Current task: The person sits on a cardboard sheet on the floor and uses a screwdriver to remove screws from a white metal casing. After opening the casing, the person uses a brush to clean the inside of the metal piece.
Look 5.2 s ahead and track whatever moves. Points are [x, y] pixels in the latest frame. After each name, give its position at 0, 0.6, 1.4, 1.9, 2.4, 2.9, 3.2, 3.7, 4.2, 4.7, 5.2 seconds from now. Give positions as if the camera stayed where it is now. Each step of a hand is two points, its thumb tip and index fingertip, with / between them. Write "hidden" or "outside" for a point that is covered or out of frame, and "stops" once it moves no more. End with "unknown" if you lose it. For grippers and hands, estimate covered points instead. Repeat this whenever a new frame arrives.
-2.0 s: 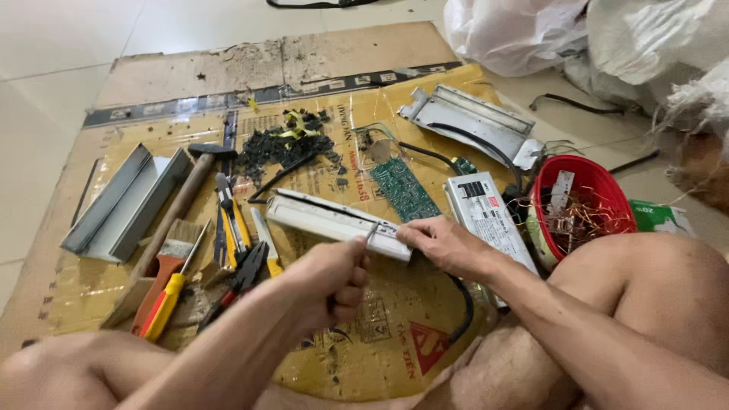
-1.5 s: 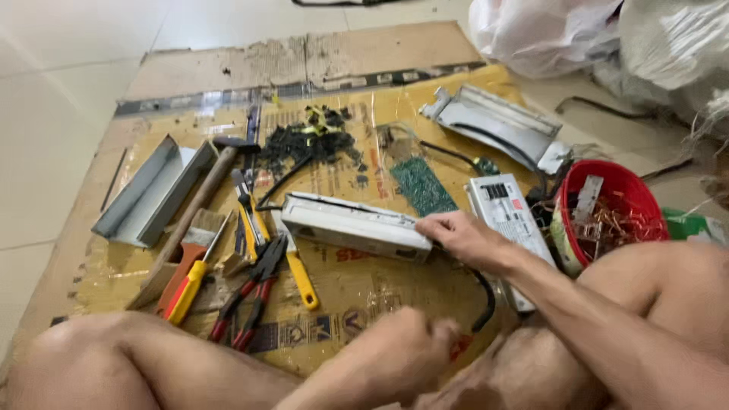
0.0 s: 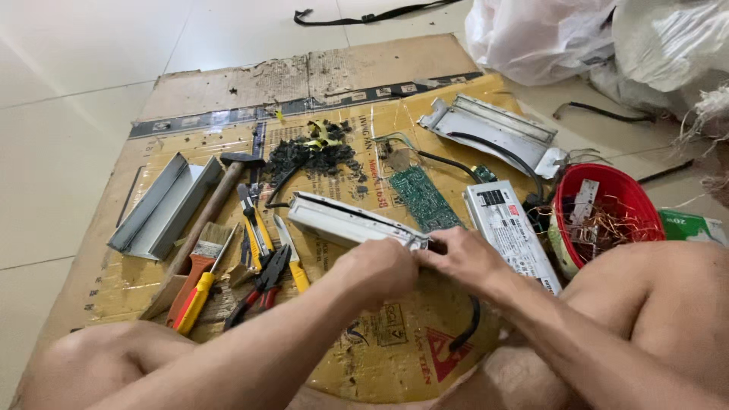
metal power supply body with black filling and cables: [351, 227] [337, 282] [300, 294] [296, 294] [299, 290] [306, 308] [311, 307] [328, 304] [314, 289] stops
white metal cover plate: [360, 212] [347, 256] [331, 258] [327, 257] [322, 260] [322, 277] [328, 274] [342, 261] [339, 227] [456, 210] [521, 236]
screwdriver with amber handle: [402, 274] [383, 318] [300, 309] [266, 294] [265, 287] [271, 303] [271, 301] [276, 294] [280, 287] stops
left hand: [402, 294]/[398, 285] [387, 345]/[373, 341] [301, 310]/[293, 343] [259, 295]/[263, 326] [256, 291]/[260, 324] [270, 291]/[271, 325] [264, 303]/[272, 326] [289, 287]/[276, 301] [283, 294]/[280, 319] [275, 301]/[275, 320] [274, 321]/[283, 320]
right hand: [413, 258]/[425, 263] [400, 324]/[410, 277] [335, 280]/[346, 236] [321, 277]/[324, 225] [303, 277]/[301, 218] [316, 294]/[313, 247] [318, 301]/[317, 249] [326, 292]/[337, 238] [336, 266]/[347, 207] [455, 194]/[462, 219] [536, 213]/[528, 223]

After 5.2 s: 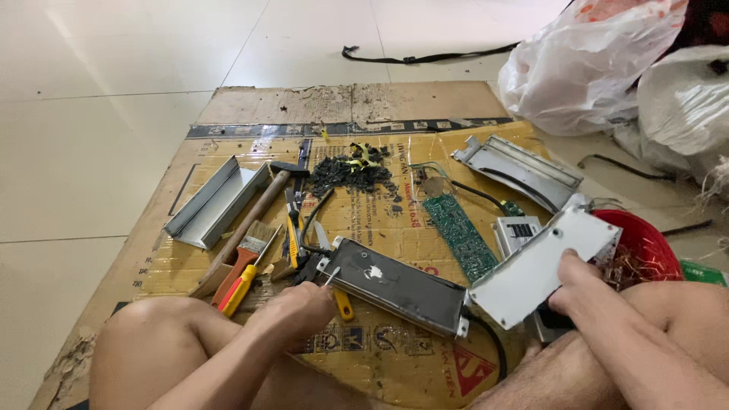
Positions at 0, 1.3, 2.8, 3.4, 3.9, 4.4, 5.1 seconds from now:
white metal cover plate: [544, 265] [419, 336] [290, 318] [325, 320] [385, 309] [428, 289] [410, 290]
screwdriver with amber handle: [325, 286] [385, 375] stops
paintbrush with orange handle: [244, 257] [244, 257] [244, 257] [244, 257] [244, 257] [244, 257] [259, 263]
left hand: [318, 310]/[322, 313] [413, 270]/[417, 297] [253, 267]/[264, 267] [283, 282]/[287, 282] [330, 277]/[334, 291] [322, 292]/[325, 303] [256, 285]/[254, 295]
right hand: [561, 245]/[552, 254] [449, 268]/[413, 292] [347, 347]/[340, 341] [611, 226]/[616, 222] [425, 325]/[419, 330] [465, 311]/[471, 311] [447, 307]/[455, 319]

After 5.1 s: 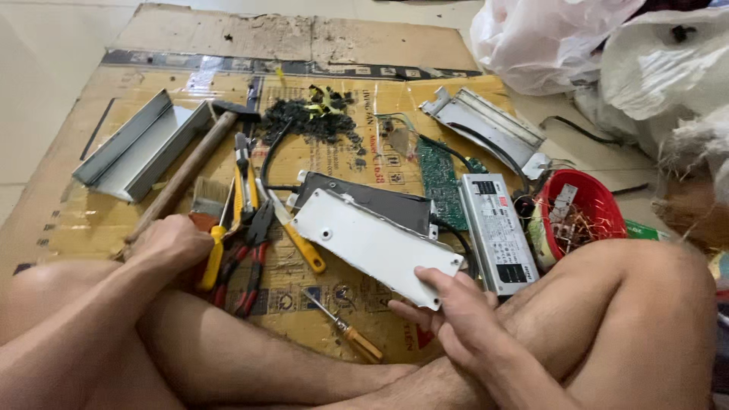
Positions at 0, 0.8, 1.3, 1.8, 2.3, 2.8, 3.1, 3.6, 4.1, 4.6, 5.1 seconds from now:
white metal cover plate: [377, 247] [372, 259] [372, 266] [366, 270] [361, 270] [358, 267] [353, 270] [357, 273] [357, 263] [377, 245] [350, 280]
paintbrush with orange handle: [203, 219] [256, 248] [303, 254] [291, 229] [301, 242] [356, 275] [336, 261] [332, 269] [263, 254] [244, 229] [343, 277]
left hand: [200, 244]/[198, 255] [252, 253]/[253, 263] [307, 275]/[320, 263] [273, 247]/[291, 228] [314, 241]/[306, 240] [355, 256]/[363, 273] [331, 242]/[346, 262] [329, 247]/[334, 254] [278, 237]/[281, 240] [264, 212]/[292, 231] [339, 257]/[348, 272]
right hand: [416, 264]/[424, 277] [420, 278]/[422, 277] [415, 279]/[415, 279] [406, 280]/[413, 285] [407, 279]/[412, 282] [428, 252]/[400, 273] [426, 254]/[400, 269] [429, 256]/[401, 273] [411, 276]/[401, 269] [448, 275]/[457, 243] [416, 284]/[408, 266]

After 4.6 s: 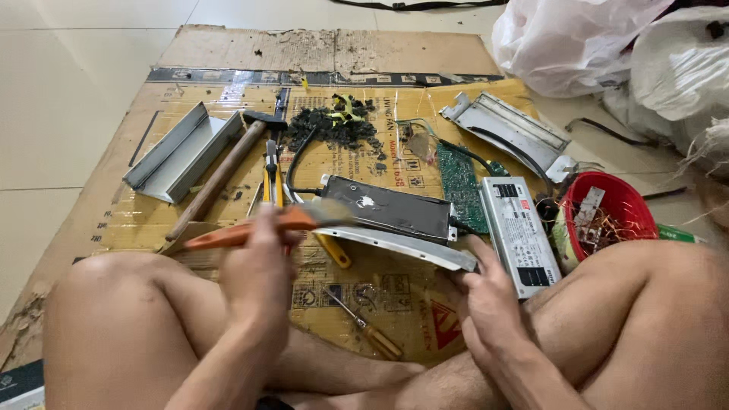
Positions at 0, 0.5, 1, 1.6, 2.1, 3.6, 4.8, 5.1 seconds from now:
white metal cover plate: [396, 245] [370, 278] [377, 276] [383, 266] [378, 275] [375, 276] [376, 282] [372, 277]
paintbrush with orange handle: [273, 224] [362, 274] [349, 263] [290, 237] [334, 270] [281, 240] [292, 242] [314, 261]
left hand: [291, 208]/[317, 227] [359, 254]/[367, 269] [339, 242]/[346, 261] [293, 225]/[304, 243] [346, 261]/[343, 265] [294, 228]/[297, 229] [281, 228]/[299, 235] [293, 246]/[319, 262]
right hand: [465, 275]/[476, 245] [433, 284]/[426, 266] [435, 279]/[431, 261] [442, 275]/[436, 261] [438, 280]/[428, 270] [430, 273]/[421, 264] [426, 269]/[416, 269] [441, 259]/[426, 274]

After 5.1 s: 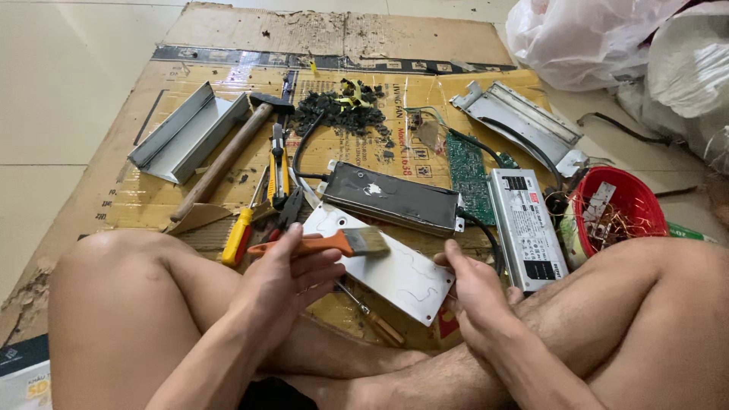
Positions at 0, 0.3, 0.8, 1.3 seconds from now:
paintbrush with orange handle: [322, 244] [312, 237] [353, 265] [303, 224]
left hand: [301, 228]/[327, 245] [305, 223]/[322, 235] [337, 239]/[352, 256] [300, 212]/[314, 229]
right hand: [450, 246]/[434, 261] [462, 244]/[438, 252] [456, 245]/[433, 252] [430, 274]/[426, 248]

